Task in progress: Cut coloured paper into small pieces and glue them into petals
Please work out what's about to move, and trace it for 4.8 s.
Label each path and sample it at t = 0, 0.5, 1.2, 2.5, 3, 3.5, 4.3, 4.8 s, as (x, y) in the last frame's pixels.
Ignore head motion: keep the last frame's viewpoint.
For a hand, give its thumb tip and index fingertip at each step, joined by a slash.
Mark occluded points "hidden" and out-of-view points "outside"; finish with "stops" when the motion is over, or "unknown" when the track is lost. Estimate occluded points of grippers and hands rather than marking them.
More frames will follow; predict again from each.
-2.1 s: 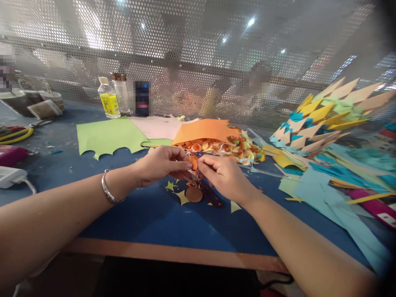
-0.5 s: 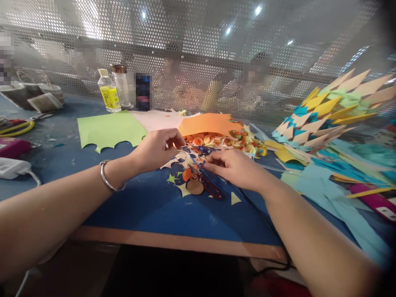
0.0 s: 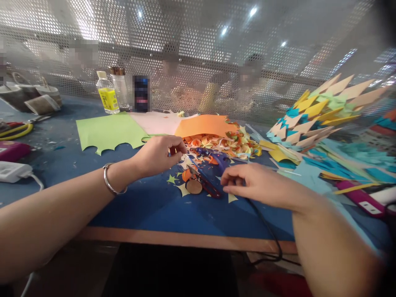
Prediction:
small orange paper piece: (186, 175) (186, 175) hidden (165, 182) stops
red-handled thread snips: (207, 184) (207, 184) (207, 184) (220, 172) (225, 172) (247, 178) (239, 171) (209, 153)
thin blue stick tool: (197, 169) (197, 169) (197, 169) hidden hidden hidden (191, 156) (186, 150)
left hand: (179, 155)/(183, 157) (177, 155)/(182, 156) (180, 192)/(193, 194) (165, 173)/(166, 177) (195, 161)/(201, 165) (198, 164)/(207, 164) (181, 154)/(186, 155) (175, 148)/(182, 147)
right hand: (224, 188)/(225, 189) (229, 194)/(231, 197) (229, 198)/(229, 199) (234, 167)/(240, 174) (232, 170)/(230, 173) (253, 176)/(253, 181) (237, 163)/(242, 169) (214, 142)/(216, 150)

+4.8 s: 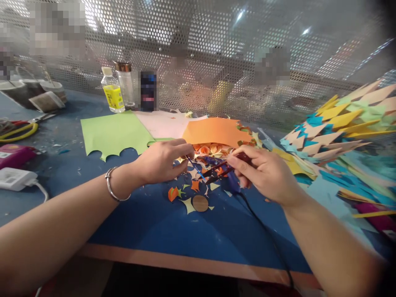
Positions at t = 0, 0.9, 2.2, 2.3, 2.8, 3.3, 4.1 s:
small orange paper piece: (173, 194) (173, 194) (173, 194) (173, 194) (173, 194) (176, 190) (163, 197)
red-handled thread snips: (221, 168) (201, 188) (206, 190) (204, 191) (207, 180) (205, 186) (195, 183)
thin blue stick tool: (197, 169) (201, 168) (181, 161) (178, 167) (164, 196) (177, 201) (179, 159)
left hand: (183, 160)/(191, 160) (185, 159)/(192, 160) (182, 162)/(186, 162) (180, 171)/(180, 170) (167, 197)/(169, 192) (173, 192)/(173, 189) (180, 154)/(188, 152)
right hand: (228, 159)/(229, 166) (208, 181)/(209, 186) (214, 182)/(215, 188) (211, 184)/(212, 189) (214, 176)/(216, 182) (215, 178)/(218, 183) (202, 179)/(203, 181)

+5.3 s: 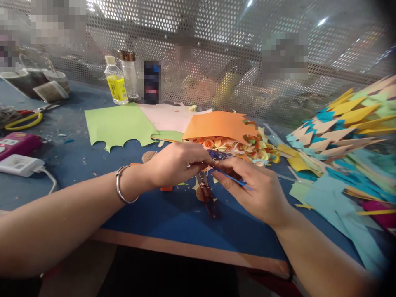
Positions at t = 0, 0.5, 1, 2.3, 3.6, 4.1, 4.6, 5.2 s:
red-handled thread snips: (207, 196) (207, 196) (207, 196) (207, 196) (208, 196) (207, 185) (223, 178) (219, 166)
thin blue stick tool: (233, 178) (241, 168) (231, 175) hidden hidden hidden hidden hidden
pale green paper strip: (153, 176) (153, 176) (153, 176) (153, 176) hidden hidden (197, 163) (205, 162)
left hand: (203, 164)/(214, 168) (184, 151)/(186, 145) (179, 162)/(178, 164) (154, 160)/(155, 161) (187, 189)/(190, 186) (190, 182)/(192, 183) (198, 157)/(196, 153) (206, 153)/(202, 156)
right hand: (216, 176)/(214, 168) (229, 166)/(229, 173) (223, 174)/(223, 179) (223, 177)/(223, 179) (210, 188)/(214, 193) (214, 188)/(219, 193) (226, 172)/(226, 166) (210, 170)/(211, 169)

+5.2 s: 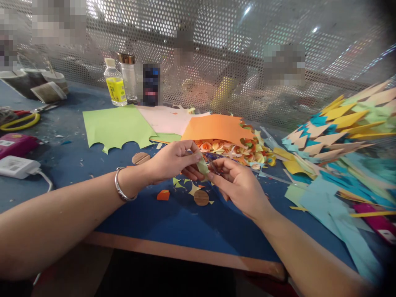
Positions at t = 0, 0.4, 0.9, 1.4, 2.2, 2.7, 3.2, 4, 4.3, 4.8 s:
pale green paper strip: (202, 166) (205, 161) (198, 148) (198, 148) (198, 148) (197, 150) (196, 150) (196, 152) (197, 154) (198, 156)
left hand: (204, 156)/(200, 159) (208, 164)/(204, 162) (196, 149)/(201, 149) (197, 149)/(200, 150) (199, 149)/(203, 150) (208, 162)/(204, 155) (208, 162)/(202, 151) (209, 165)/(202, 155) (211, 167)/(202, 157) (213, 170)/(205, 161)
right hand: (207, 173)/(209, 172) (211, 174)/(214, 175) (216, 169)/(214, 173) (214, 169)/(214, 178) (215, 169)/(215, 181) (214, 170)/(218, 183) stops

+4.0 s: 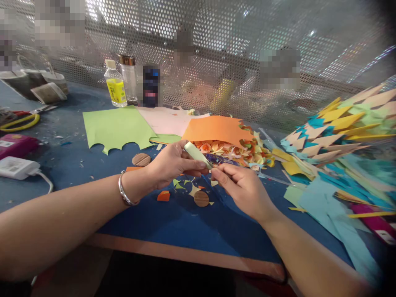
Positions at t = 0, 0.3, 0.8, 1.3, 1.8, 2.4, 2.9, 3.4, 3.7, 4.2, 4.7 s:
pale green paper strip: (196, 153) (197, 155) (198, 157) (198, 157) (199, 158) (200, 161) (201, 163) (201, 165) (202, 166) (205, 168) (207, 171)
left hand: (209, 166)/(202, 156) (211, 168)/(202, 158) (213, 171)/(205, 162) (212, 172)/(202, 160) (207, 165)/(210, 167) (208, 168)/(212, 170) (211, 171)/(212, 173) (212, 172)/(211, 174) (213, 173)/(210, 175) (209, 167)/(206, 168) (208, 169)/(203, 170)
right hand: (212, 171)/(217, 185) (212, 172)/(215, 185) (212, 173)/(217, 187) (212, 173)/(214, 185) (213, 172)/(216, 186) (212, 174)/(215, 185) (212, 173)/(218, 187) (212, 175)/(221, 189) (212, 174)/(219, 189) (212, 174)/(222, 188) (212, 174)/(225, 190)

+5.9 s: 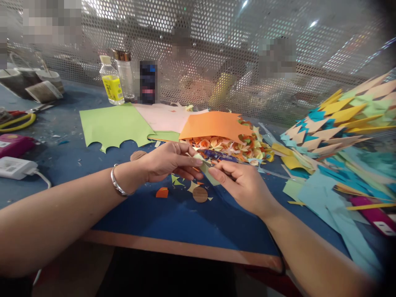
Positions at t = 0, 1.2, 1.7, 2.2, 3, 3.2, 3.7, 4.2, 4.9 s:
red-handled thread snips: (215, 166) (212, 167) (212, 168) (212, 168) (216, 162) (221, 160) (226, 154) (225, 157) (217, 175)
pale green paper strip: (207, 170) (213, 180) (213, 183) (213, 185) (191, 169) (183, 167) (165, 163) hidden hidden
left hand: (206, 165)/(199, 164) (209, 169)/(201, 172) (206, 172)/(202, 173) (208, 172)/(200, 173) (193, 161)/(192, 159) (175, 157)/(178, 155) (208, 185)/(203, 179) (196, 168)/(196, 171) (201, 157)/(198, 152)
right hand: (210, 171)/(222, 185) (210, 174)/(222, 187) (209, 174)/(221, 188) (209, 173)/(219, 187) (212, 169)/(217, 179) (217, 165)/(224, 175) (220, 161)/(223, 168) (217, 162)/(224, 169) (213, 177)/(223, 182)

